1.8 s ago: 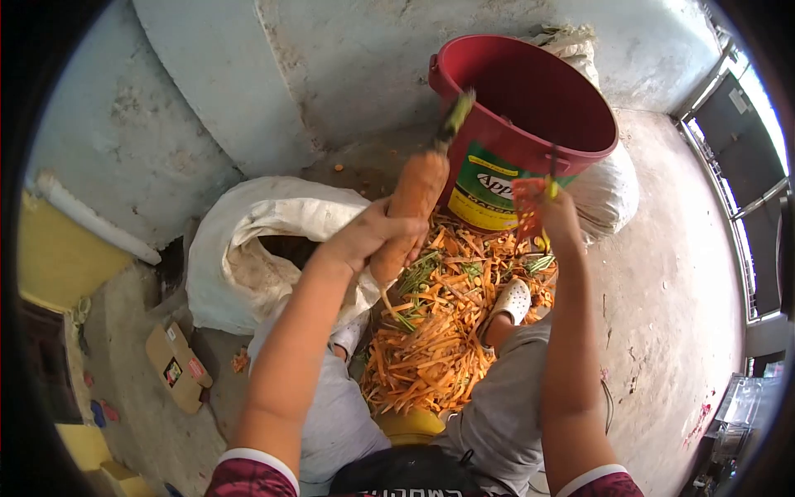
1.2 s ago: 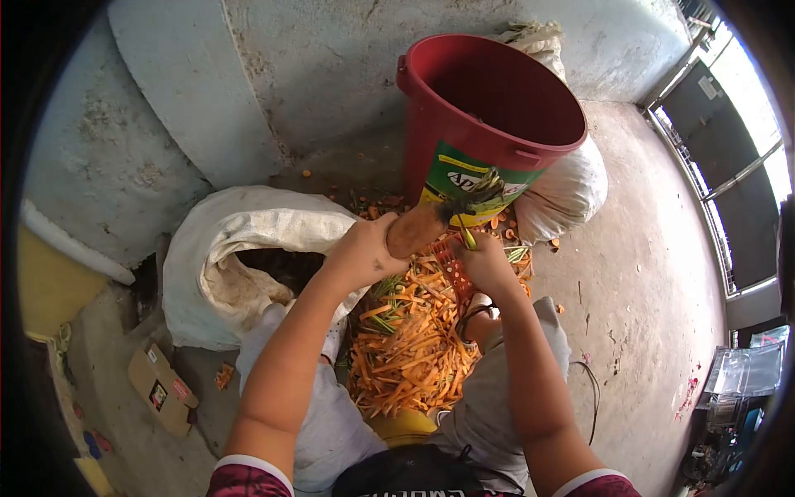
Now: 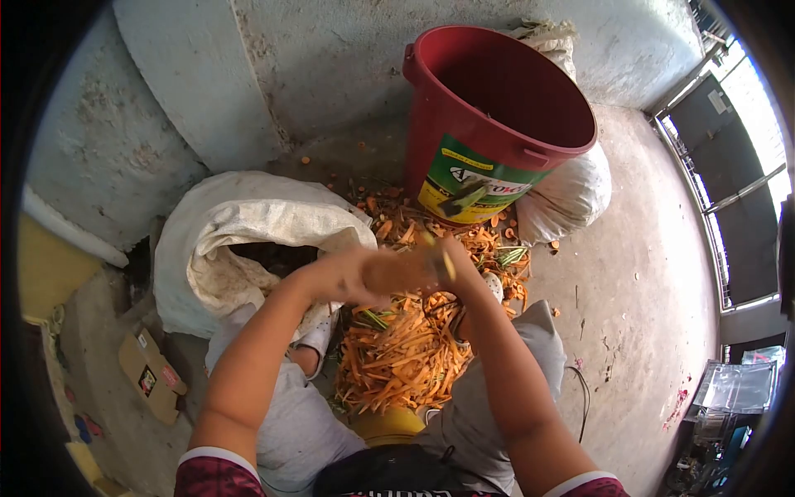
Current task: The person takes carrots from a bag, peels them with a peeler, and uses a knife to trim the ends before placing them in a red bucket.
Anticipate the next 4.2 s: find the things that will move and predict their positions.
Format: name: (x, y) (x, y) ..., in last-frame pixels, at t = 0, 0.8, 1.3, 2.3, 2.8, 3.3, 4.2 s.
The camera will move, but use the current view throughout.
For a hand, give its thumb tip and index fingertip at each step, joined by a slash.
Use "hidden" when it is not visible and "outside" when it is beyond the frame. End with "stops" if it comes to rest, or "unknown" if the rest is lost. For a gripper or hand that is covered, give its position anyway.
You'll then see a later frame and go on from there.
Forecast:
thick carrot: (395, 272) (317, 188) (356, 203) (405, 243) (393, 220) (409, 248) (399, 241)
orange plastic peeler: hidden (458, 233) (438, 234) (454, 252) (485, 212) (419, 219) (432, 199)
yellow-handled knife: (442, 258) (462, 230) (477, 208) (468, 217) (529, 183) (468, 194) (479, 183)
left hand: (393, 301)/(395, 271) (295, 175)/(319, 168) (328, 186)/(359, 177) (403, 220)/(419, 238) (382, 192)/(409, 209) (398, 205)/(423, 212) (395, 209)/(418, 221)
right hand: (415, 263)/(424, 262) (466, 208)/(453, 208) (457, 202)/(440, 201) (452, 218)/(454, 212) (493, 182)/(484, 186) (435, 185)/(436, 188) (446, 177)/(447, 177)

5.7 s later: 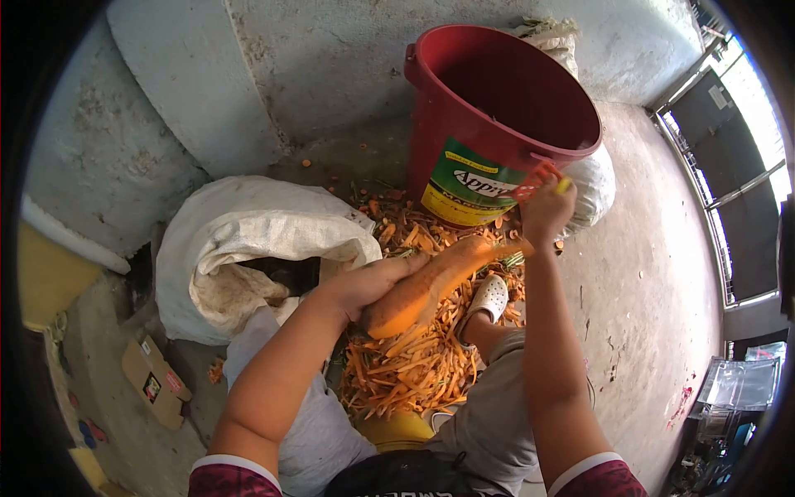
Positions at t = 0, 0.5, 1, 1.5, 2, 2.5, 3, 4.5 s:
thick carrot: (425, 287) (404, 276) (414, 269) (405, 277) (408, 255) (431, 291) (397, 268) (409, 258)
orange plastic peeler: (530, 186) (413, 238) (526, 178) (421, 234) (473, 192) (516, 180) (418, 231) (459, 207)
yellow-handled knife: (565, 183) (450, 222) (572, 176) (461, 214) (524, 183) (552, 168) (468, 215) (511, 195)
left hand: (417, 247)/(438, 273) (411, 226)/(432, 237) (414, 232)/(433, 257) (416, 231)/(436, 247) (408, 224)/(426, 243) (428, 254)/(443, 278) (404, 219)/(428, 235) (415, 221)/(435, 239)
right hand: (552, 171)/(554, 174) (431, 212)/(442, 196) (544, 166)/(541, 161) (444, 211)/(458, 199) (492, 173)/(495, 171) (536, 172)/(547, 167) (438, 208)/(447, 195) (476, 188)/(477, 185)

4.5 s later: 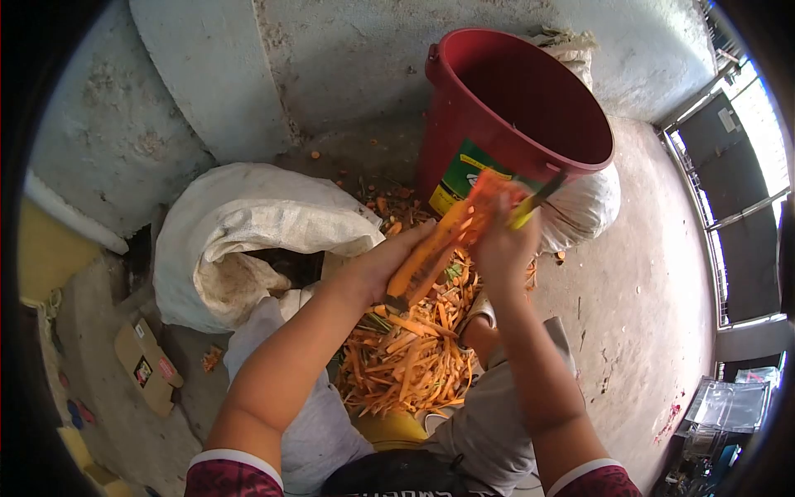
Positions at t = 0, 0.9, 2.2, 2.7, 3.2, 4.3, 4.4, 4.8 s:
thick carrot: (425, 258) (414, 269) (431, 232) (450, 260) (424, 218) (422, 222) (423, 222) (419, 228)
orange plastic peeler: (479, 211) (440, 233) (463, 267) (445, 258) (428, 249) (448, 271) stops
yellow-handled knife: (532, 204) (491, 219) (472, 233) hidden hidden (460, 228) stops
left hand: (434, 222)/(451, 241) (424, 222)/(447, 235) (435, 257)/(424, 229) (454, 297)/(462, 258) (413, 243)/(422, 203) (414, 251)/(409, 226) (414, 250)/(410, 224) (404, 254)/(403, 226)
right hand: (498, 194)/(499, 191) (465, 207)/(473, 198) (461, 235)/(464, 226) (430, 262)/(426, 251) (443, 202)/(428, 203) (453, 234)/(458, 226) (455, 235)/(459, 227) (449, 238)/(453, 233)

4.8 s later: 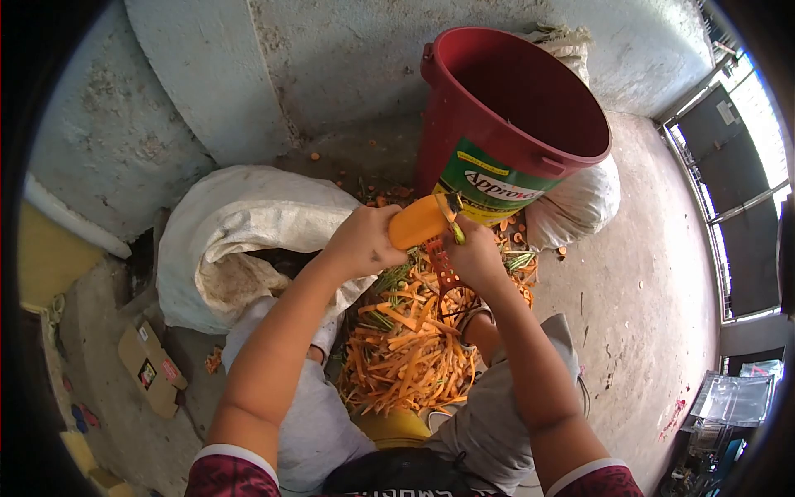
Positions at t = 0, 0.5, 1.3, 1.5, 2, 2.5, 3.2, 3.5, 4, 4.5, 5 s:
thick carrot: (416, 224) (422, 232) (438, 228) (550, 117) hidden hidden hidden hidden hidden hidden hidden
orange plastic peeler: (443, 270) (422, 292) (490, 236) (577, 188) (493, 198) (472, 200) (465, 201) (469, 206) (482, 206) stops
yellow-handled knife: (452, 224) (471, 212) (507, 191) (604, 179) (530, 156) (503, 156) (489, 157) (492, 165) (507, 172) stops
left hand: (402, 250)/(400, 223) (424, 271)/(425, 249) (375, 236)/(365, 213) (271, 260)/(276, 266) (270, 295)/(279, 276) (241, 283)/(240, 278) (260, 247)/(248, 233) (233, 253)/(221, 244) (235, 257)/(225, 251) (236, 254)/(227, 250) (242, 243)/(234, 241)
right hand: (446, 233)/(450, 228) (420, 261)/(424, 261) (478, 208)/(472, 212) (593, 159)/(569, 148) (504, 160)/(486, 163) (476, 163)/(463, 169) (464, 168)/(457, 174) (467, 176)/(463, 182) (481, 180)/(479, 184) stops

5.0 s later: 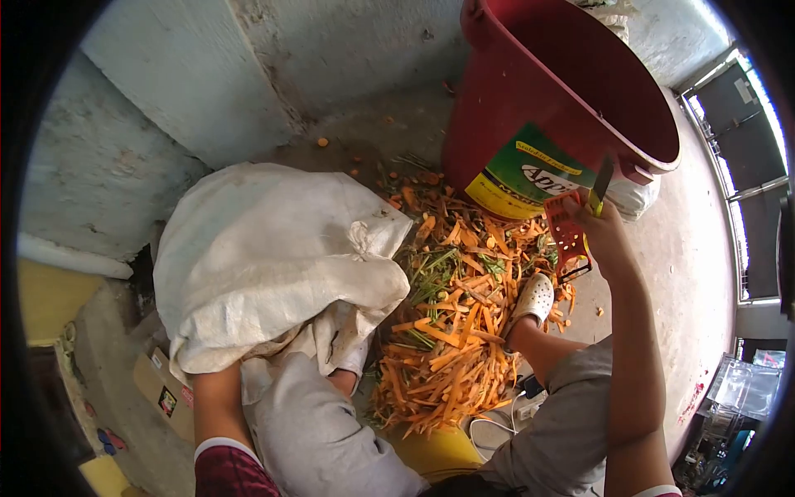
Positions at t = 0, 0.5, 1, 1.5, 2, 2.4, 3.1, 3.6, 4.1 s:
tapered carrot: hidden (324, 327) (505, 405) (414, 223) (464, 236) (478, 238) (453, 262) (490, 315) (516, 328)
orange plastic peeler: (568, 232) (558, 234) (581, 262) (548, 341) (505, 342) (508, 338) (586, 230) (524, 300) (613, 191)
yellow-handled knife: (599, 194) (584, 201) (632, 196) (527, 310) (471, 321) (476, 322) (627, 193) (582, 260) (657, 179)
left hand: (246, 264)/(237, 261) (306, 304)/(329, 319) (440, 445)/(515, 412) (436, 210)/(429, 220) (507, 251)/(478, 239) (515, 254)/(491, 248) (430, 227)/(463, 254) (475, 253)/(516, 258) (505, 292)/(526, 310)
right hand: (568, 198)/(560, 198) (558, 209)/(553, 209) (599, 207)/(582, 219) (536, 332)/(533, 319) (497, 326)/(503, 312) (511, 320)/(511, 311) (599, 199)/(584, 203) (564, 252)/(563, 227) (643, 177)/(645, 177)

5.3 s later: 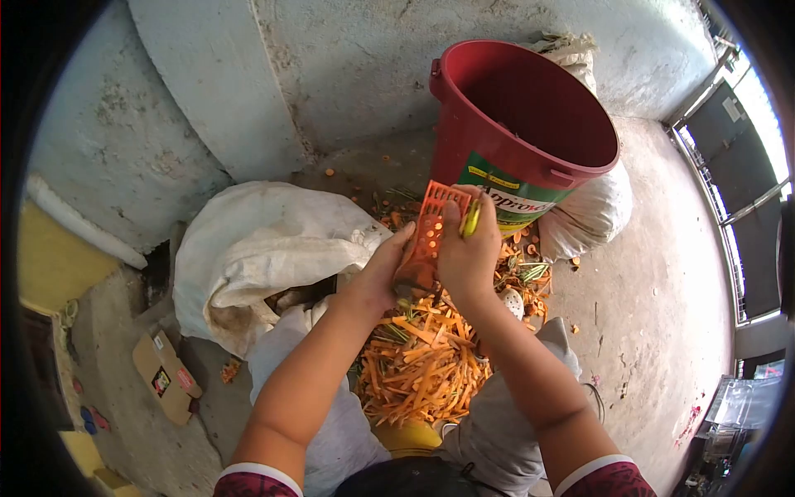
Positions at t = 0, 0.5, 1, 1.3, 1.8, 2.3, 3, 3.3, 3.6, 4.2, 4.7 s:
tapered carrot: (416, 276) (449, 284) (410, 285) (436, 279) (417, 273) (421, 285) (447, 287) (426, 258) (420, 281) (431, 252) (425, 283)
orange plastic peeler: (429, 234) (547, 185) (420, 244) (488, 196) (434, 230) (430, 245) (527, 186) (485, 197) (429, 240) (480, 203) (433, 241)
yellow-handled knife: (473, 214) (585, 175) (459, 223) (528, 174) (481, 213) (468, 222) (564, 172) (533, 186) (466, 223) (528, 192) (472, 233)
left hand: (414, 221)/(439, 230) (435, 249)/(453, 270) (414, 228)/(439, 237) (430, 241)/(451, 264) (418, 228)/(441, 237) (424, 228)/(446, 235) (436, 251)/(456, 273) (425, 225)/(450, 244) (425, 230)/(447, 242) (434, 230)/(453, 247) (429, 236)/(449, 241)
right hand: (448, 205)/(461, 190) (564, 175)/(575, 170) (432, 214)/(450, 199) (511, 174)/(520, 172) (452, 201)/(465, 191) (451, 209)/(467, 198) (550, 174)/(559, 171) (504, 177)/(509, 174) (453, 221)/(469, 193) (495, 183)/(504, 177) (448, 221)/(465, 198)

